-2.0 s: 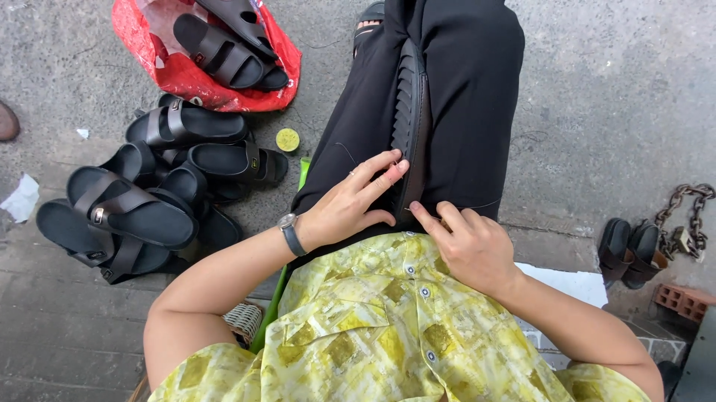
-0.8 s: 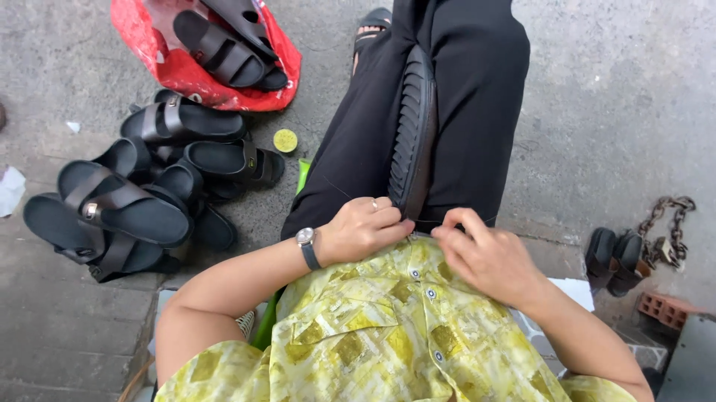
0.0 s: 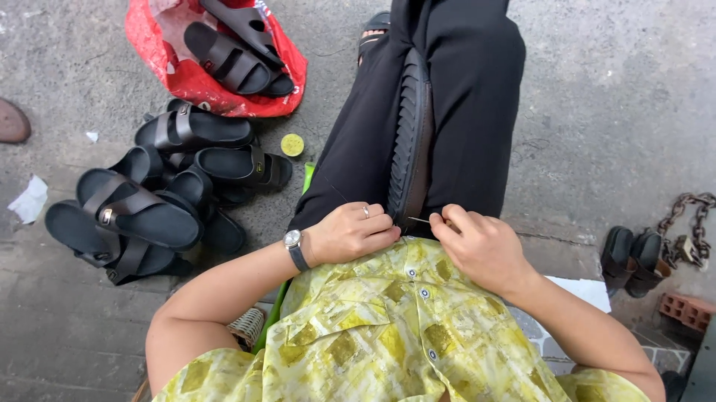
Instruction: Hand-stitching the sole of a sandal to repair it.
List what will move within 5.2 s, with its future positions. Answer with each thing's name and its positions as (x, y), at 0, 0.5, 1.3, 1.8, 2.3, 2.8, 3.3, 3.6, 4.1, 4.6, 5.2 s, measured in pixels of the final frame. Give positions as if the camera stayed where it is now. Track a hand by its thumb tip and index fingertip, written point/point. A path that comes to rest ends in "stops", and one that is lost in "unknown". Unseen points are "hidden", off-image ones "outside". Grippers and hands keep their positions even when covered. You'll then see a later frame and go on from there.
stitching awl with wooden handle: (436, 223) (442, 223) (451, 223) (440, 217) (438, 218) (418, 213) (493, 231) (435, 221) (437, 220) (478, 202) (434, 218)
thin dark stitching thread: (409, 222) (464, 192) (380, 180) (481, 209) (481, 209) (396, 219) (438, 212) (346, 194) stops
left hand: (394, 236)/(394, 233) (393, 233)/(387, 205) (364, 117)/(364, 113) (401, 219)/(406, 160) (404, 221)/(408, 161) (388, 228)/(386, 225) (413, 216)/(415, 192) (405, 227)/(398, 230) (411, 223)/(397, 229) (413, 226)/(396, 231) (410, 226)/(392, 232)
right hand: (444, 224)/(439, 219) (673, 175)/(665, 184) (437, 230)/(424, 203) (441, 227)/(414, 203) (435, 224)/(417, 204) (415, 219)/(420, 201) (472, 237)/(444, 213) (444, 231)/(436, 220) (445, 231)/(440, 221) (498, 206)/(499, 192) (437, 232)/(429, 220)

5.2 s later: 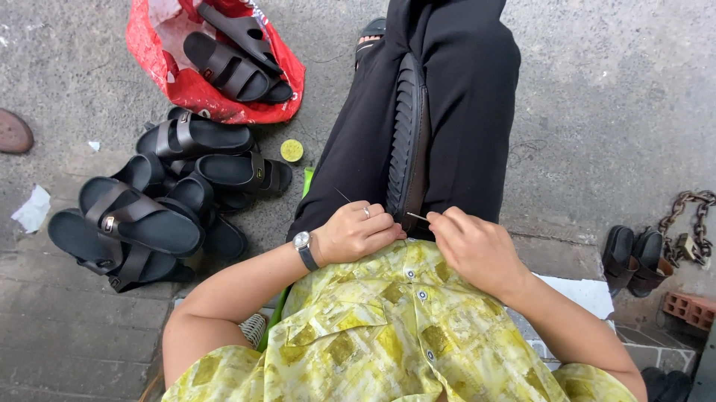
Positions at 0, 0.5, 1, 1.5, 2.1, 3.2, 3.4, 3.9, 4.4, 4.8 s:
stitching awl with wooden handle: (431, 220) (440, 226) (450, 232) (446, 219) (434, 214) (432, 227) (428, 224) (487, 200) (425, 215) (448, 215)
thin dark stitching thread: (345, 197) (459, 198) (478, 202) (368, 188) (485, 209) (421, 222) (411, 225) (442, 204) (480, 198) (485, 195)
left hand: (406, 227)/(389, 234) (400, 235)/(384, 207) (384, 202)/(385, 193) (342, 141)/(328, 130) (403, 217)/(409, 157) (405, 217)/(410, 215) (405, 222)/(396, 231) (399, 218)/(381, 212) (376, 83)/(378, 119) (402, 216)/(405, 148)
right hand: (434, 233)/(427, 221) (605, 180)/(601, 172) (431, 233)/(424, 230) (442, 223)/(420, 202) (433, 222)/(417, 202) (449, 239)/(434, 222) (442, 229)/(434, 221) (528, 197)/(522, 183) (428, 221)/(423, 205) (443, 220)/(419, 198)

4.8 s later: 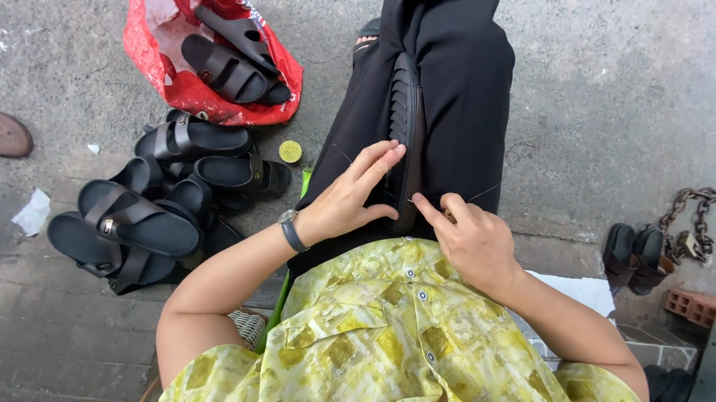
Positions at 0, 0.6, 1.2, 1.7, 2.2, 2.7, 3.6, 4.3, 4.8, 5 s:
stitching awl with wooden handle: (446, 214) (447, 214) (415, 207) (490, 223) (451, 217) (441, 225) (450, 212) (444, 210) (436, 202) (438, 202)
thin dark stitching thread: (483, 193) (483, 193) (397, 210) (433, 207) (411, 211) (476, 200) (342, 154) (342, 154) hidden hidden
left hand: (400, 215)/(402, 147) (405, 216)/(407, 145) (385, 225)/(378, 221) (410, 211)/(412, 177) (406, 221)/(392, 231) (389, 186)/(390, 208) (403, 219)/(403, 148) (404, 219)/(404, 147) (392, 215)/(374, 177) (388, 211)/(377, 188)
right hand: (441, 219)/(417, 197) (445, 216)/(420, 195) (412, 216)/(420, 194) (472, 234)/(440, 209) (467, 227)/(464, 221) (432, 230)/(429, 204) (445, 216)/(419, 191) (444, 213)/(419, 192) (415, 214)/(418, 193) (423, 213)/(418, 193)

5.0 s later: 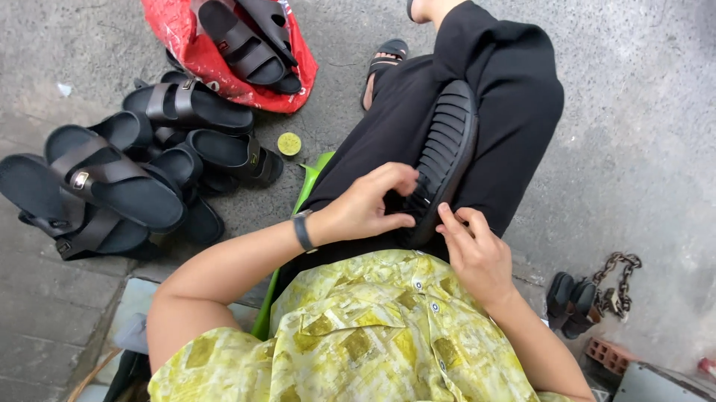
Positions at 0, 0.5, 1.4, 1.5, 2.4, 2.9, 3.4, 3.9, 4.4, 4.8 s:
black sandal with ribbed sole: (444, 160) (444, 155) (447, 157) (448, 158) (461, 161) (467, 162) (454, 165) (462, 166) stops
stitching awl with wooden handle: (459, 221) (444, 210) (475, 231) (512, 238) (472, 230) (465, 234) (634, 292) (451, 242) (477, 228) (475, 225)
thin dark stitching thread: hidden hidden hidden (457, 216) (441, 219) (384, 187) (473, 227) (501, 224) stops
left hand: (414, 220)/(408, 196) (420, 224)/(433, 169) (425, 216)/(428, 191) (437, 219)/(450, 191) (450, 237)/(430, 241) (453, 221)/(438, 229) (426, 224)/(422, 199) (443, 135)/(454, 159) (424, 196)/(448, 141) (430, 230)/(456, 155)
right hand: (441, 229)/(441, 209) (436, 221)/(436, 204) (467, 232)/(457, 214) (494, 246)/(473, 220) (481, 238)/(476, 232) (475, 240)/(470, 237) (688, 280)/(660, 277) (449, 235)/(441, 228) (472, 230)/(454, 205) (470, 227)/(451, 203)

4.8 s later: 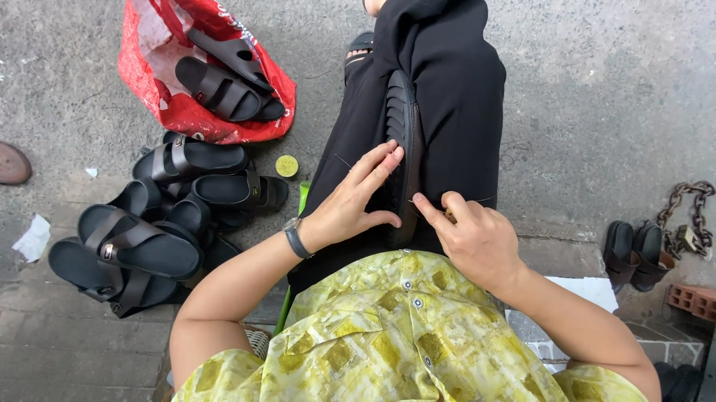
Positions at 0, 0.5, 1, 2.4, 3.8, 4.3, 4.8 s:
stitching awl with wooden handle: (447, 212) (420, 202) (439, 212) (418, 205) (443, 216) (439, 225) (436, 234)
thin dark stitching thread: (479, 201) (471, 204) hidden (387, 198) (409, 209) (425, 219) (450, 184)
left hand: (404, 228)/(401, 149) (391, 222)/(369, 214) (395, 217)/(382, 182) (387, 225)/(377, 220) (403, 220)/(394, 228) (399, 224)/(392, 224) (386, 192)/(401, 202)
right hand: (444, 215)/(418, 196) (412, 213)/(416, 196) (426, 214)/(413, 198) (413, 214)/(413, 197) (442, 228)/(438, 210) (445, 237)/(438, 241) (429, 235)/(425, 207)

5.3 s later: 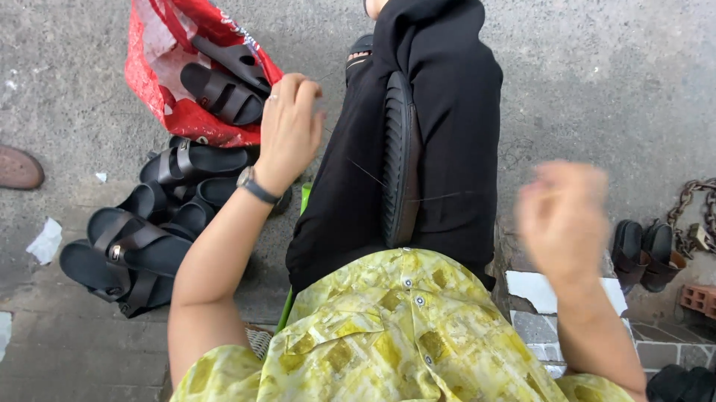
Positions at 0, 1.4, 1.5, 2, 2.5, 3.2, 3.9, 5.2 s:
stitching awl with wooden handle: hidden (419, 200) (416, 200) (421, 209) (427, 219) (438, 219) (449, 201) (459, 205)
thin dark stitching thread: (436, 197) (390, 191) (385, 191) (361, 190) (335, 190) (476, 187) hidden hidden
left hand: (335, 114)/(331, 113) (393, 222)/(371, 204) (377, 218)/(372, 215) (402, 204)/(395, 180) (405, 214)/(397, 221) (375, 120)/(393, 149) (401, 209)/(394, 141) (403, 199)/(394, 172)
right hand: (512, 197)/(519, 175) (413, 208)/(420, 198) (413, 208)/(419, 198) (448, 226)/(440, 217) (441, 225)/(432, 215) (424, 212)/(416, 207) (445, 204)/(415, 183) (459, 214)/(431, 188)

